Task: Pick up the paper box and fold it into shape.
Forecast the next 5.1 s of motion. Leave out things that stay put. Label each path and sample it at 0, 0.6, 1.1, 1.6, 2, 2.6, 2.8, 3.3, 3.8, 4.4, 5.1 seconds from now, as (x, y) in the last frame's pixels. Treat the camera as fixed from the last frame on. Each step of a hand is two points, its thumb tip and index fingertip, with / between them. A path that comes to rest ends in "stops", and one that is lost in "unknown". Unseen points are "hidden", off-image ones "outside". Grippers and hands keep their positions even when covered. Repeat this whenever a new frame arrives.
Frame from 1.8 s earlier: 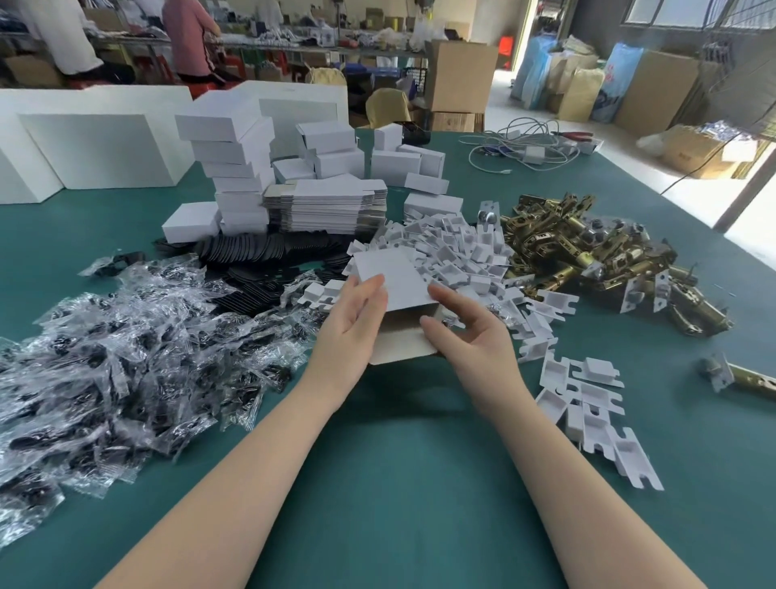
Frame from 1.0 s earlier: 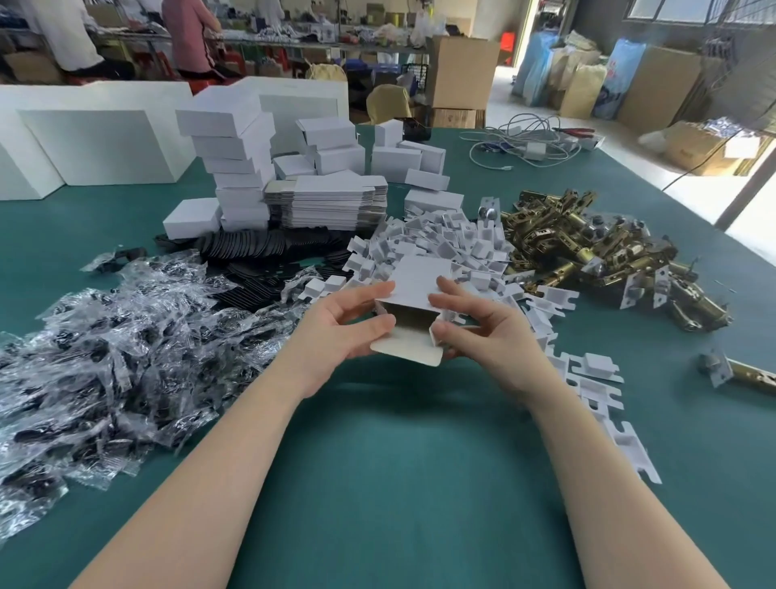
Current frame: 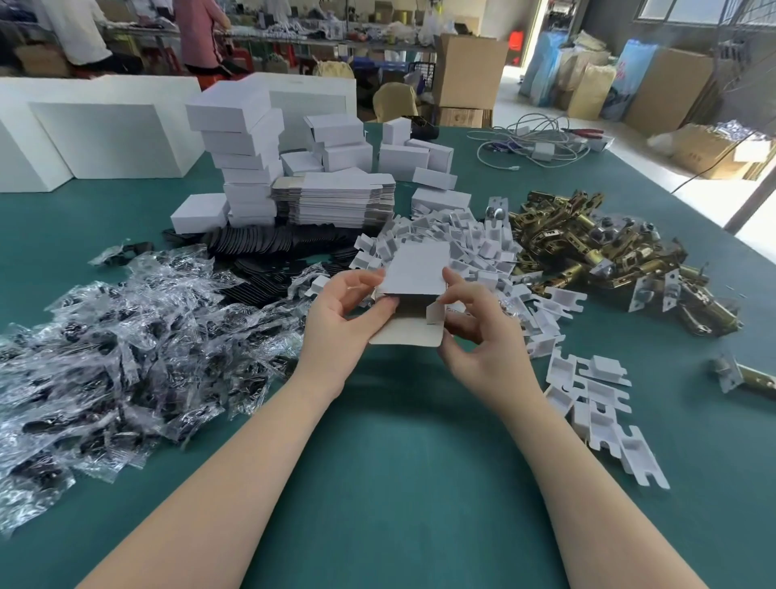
white paper box: (412, 288) (428, 290) (432, 294) (424, 290) (425, 292) (424, 280) (419, 279) (412, 295) (403, 324) (405, 324) (395, 310)
left hand: (394, 299)/(388, 281) (401, 311)/(410, 275) (408, 305)/(421, 281) (409, 302)/(408, 277) (416, 302)/(424, 286) (415, 319)/(419, 290) (413, 317)/(411, 280) (430, 346)/(406, 249) (435, 359)/(410, 281) (431, 361)/(410, 280) (424, 340)/(387, 264)
right hand: (436, 333)/(437, 307) (442, 318)/(435, 307) (449, 300)/(462, 272) (446, 298)/(439, 292) (453, 297)/(440, 299) (448, 314)/(457, 284) (445, 310)/(451, 278) (451, 308)/(472, 277) (460, 295)/(450, 274) (453, 293)/(450, 271) (442, 303)/(437, 274)

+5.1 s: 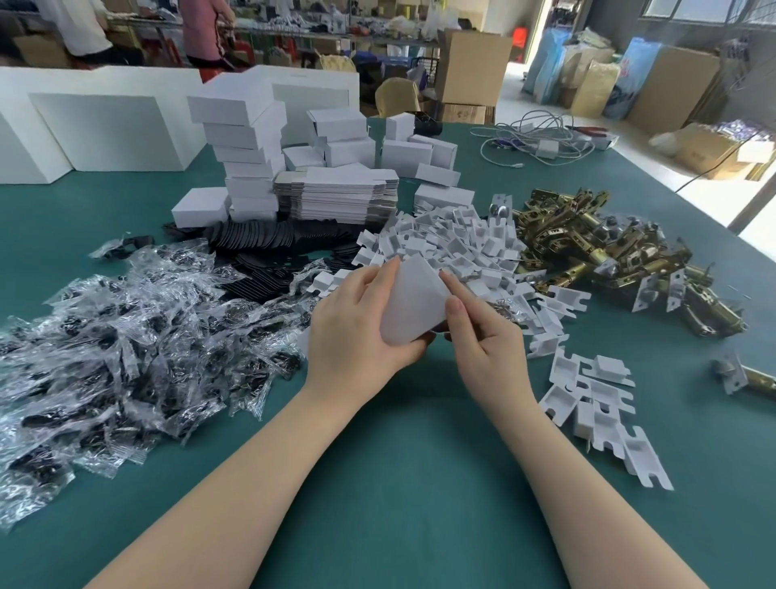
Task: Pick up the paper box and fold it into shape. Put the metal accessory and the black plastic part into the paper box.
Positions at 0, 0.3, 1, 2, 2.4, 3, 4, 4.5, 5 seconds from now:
white paper box: (398, 306) (393, 305) (461, 288) (436, 314) stops
brass door latch: (749, 378) (749, 378) (749, 378) (749, 378) (749, 378) (653, 320) (455, 265) hidden hidden
left hand: (427, 337)/(390, 260) (420, 333)/(382, 258) (419, 322)/(418, 271) (423, 315)/(408, 258) (429, 322)/(425, 286) (429, 317)/(424, 281) (422, 320)/(421, 286) stops
right hand: (445, 300)/(441, 270) (420, 335)/(429, 272) (420, 329)/(427, 307) (524, 252)/(554, 226) unknown

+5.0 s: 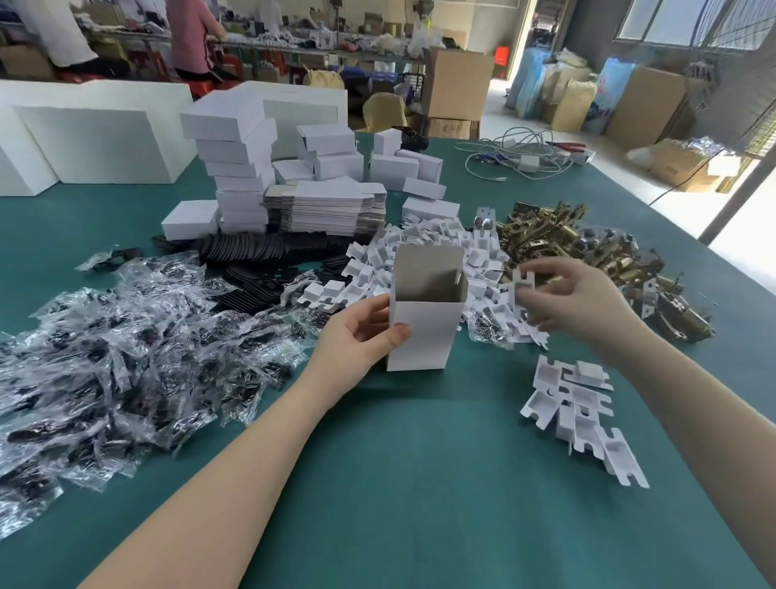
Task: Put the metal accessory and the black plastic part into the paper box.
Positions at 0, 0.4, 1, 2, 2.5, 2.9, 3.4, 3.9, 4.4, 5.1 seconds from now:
white plastic insert: (523, 295) (440, 267) hidden hidden hidden hidden hidden hidden hidden hidden
flat black plastic part: hidden hidden hidden hidden hidden hidden (269, 266) (306, 211) (339, 230) (430, 270)
left hand: (410, 327)/(405, 293) (410, 327)/(407, 294) (409, 329)/(406, 298) (356, 255)/(356, 243) (258, 283)/(267, 271) (272, 297)/(274, 281) (272, 259)/(249, 269) (307, 209)/(317, 206) (355, 222)/(352, 211) (430, 260)/(451, 249)
right hand: (509, 292)/(514, 272) (451, 265)/(436, 241) (453, 278)/(455, 278) (407, 342)/(424, 307) (407, 337)/(426, 299) (407, 338)/(422, 303) (405, 338)/(420, 304) (406, 337)/(421, 303) (405, 338)/(419, 305) (406, 331)/(423, 301)

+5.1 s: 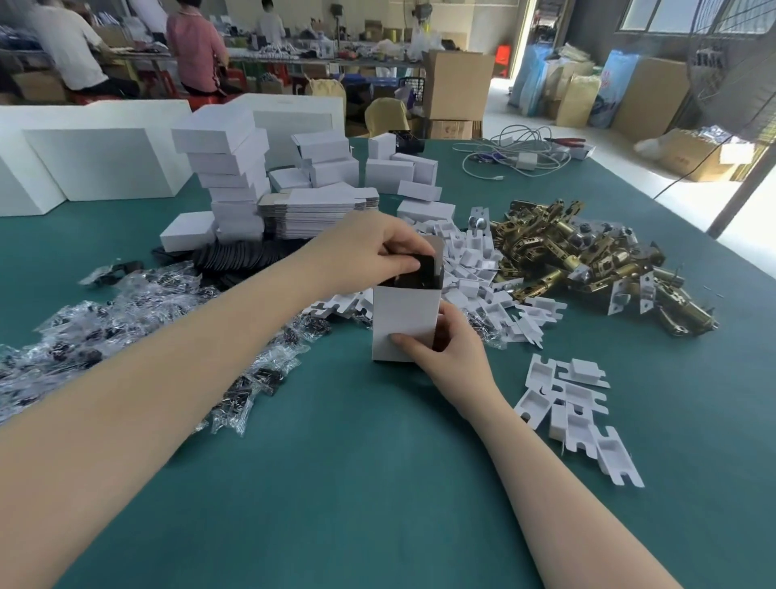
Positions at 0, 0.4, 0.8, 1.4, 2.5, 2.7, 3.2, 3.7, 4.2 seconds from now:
small clear bag of hardware: hidden hidden hidden hidden (297, 322) (300, 302) (331, 275) (415, 268) (419, 279)
left hand: (415, 262)/(436, 250) (414, 254)/(434, 248) (414, 275)/(424, 284) (398, 334)/(391, 299) (277, 306)/(280, 310) (277, 286)/(277, 285) (313, 275)/(312, 252) (391, 257)/(414, 237) (404, 260)/(419, 253)
right hand: (396, 334)/(413, 304) (408, 322)/(424, 290) (407, 322)/(423, 292) (403, 336)/(418, 299) (406, 338)/(419, 300) (407, 337)/(418, 300) stops

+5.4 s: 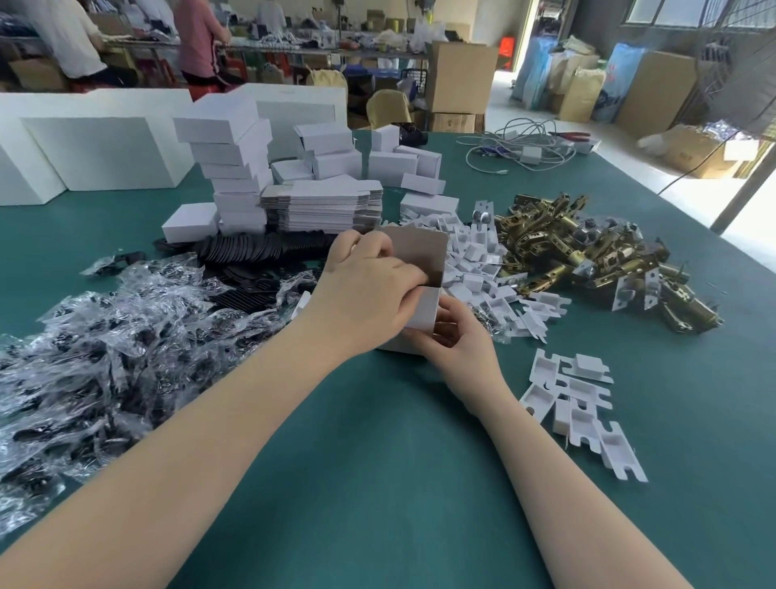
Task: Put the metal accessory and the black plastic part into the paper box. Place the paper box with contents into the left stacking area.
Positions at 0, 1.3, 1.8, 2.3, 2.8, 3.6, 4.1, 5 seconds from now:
white paper box: (412, 307) (403, 303) (406, 307) (402, 309) (402, 306) (227, 145) (154, 197) (191, 202)
left hand: (416, 282)/(417, 285) (378, 267)/(375, 242) (379, 289)/(395, 274) (387, 275)/(396, 260) (388, 295)/(388, 265) (209, 182)/(224, 187) (142, 193)/(127, 203) (318, 135)/(321, 90)
right hand: (404, 330)/(417, 295) (425, 269)/(433, 236) (417, 292)/(416, 275) (418, 277)/(422, 261) (420, 296)/(418, 272) (408, 317)/(413, 280) (393, 318)/(393, 299) (393, 325)/(394, 310)

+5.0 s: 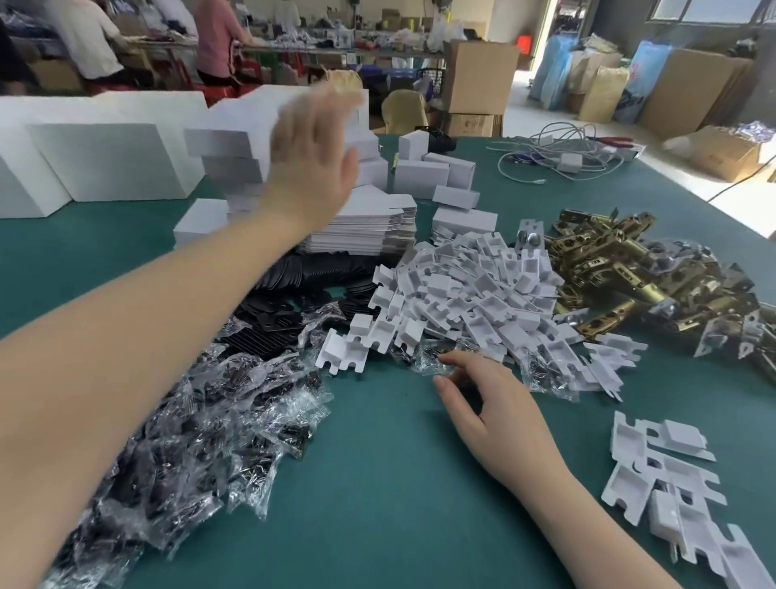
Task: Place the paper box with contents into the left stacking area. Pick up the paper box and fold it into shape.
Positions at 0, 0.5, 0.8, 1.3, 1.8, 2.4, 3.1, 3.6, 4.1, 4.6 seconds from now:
flattened white paper box: hidden (371, 67) (451, 172) (444, 318) (389, 306) (440, 308) (467, 313) (475, 333) (452, 352) (459, 374)
left hand: (349, 147)/(354, 94) (303, 113)/(315, 115) (407, 215)/(418, 210) (412, 345)/(422, 320) (426, 331)/(455, 332) (437, 380)/(439, 325) (439, 379)/(433, 305) (489, 374)/(446, 311) (422, 349)/(405, 307) (434, 355)/(443, 359)
right hand: (438, 380)/(435, 357) (438, 374)/(434, 356) (479, 349)/(464, 350) (491, 353)/(500, 322) (418, 402)/(412, 357) (457, 371)/(478, 322) (487, 370)/(501, 317) (501, 359)/(485, 327) (487, 342)/(459, 356) (500, 339)/(488, 376)

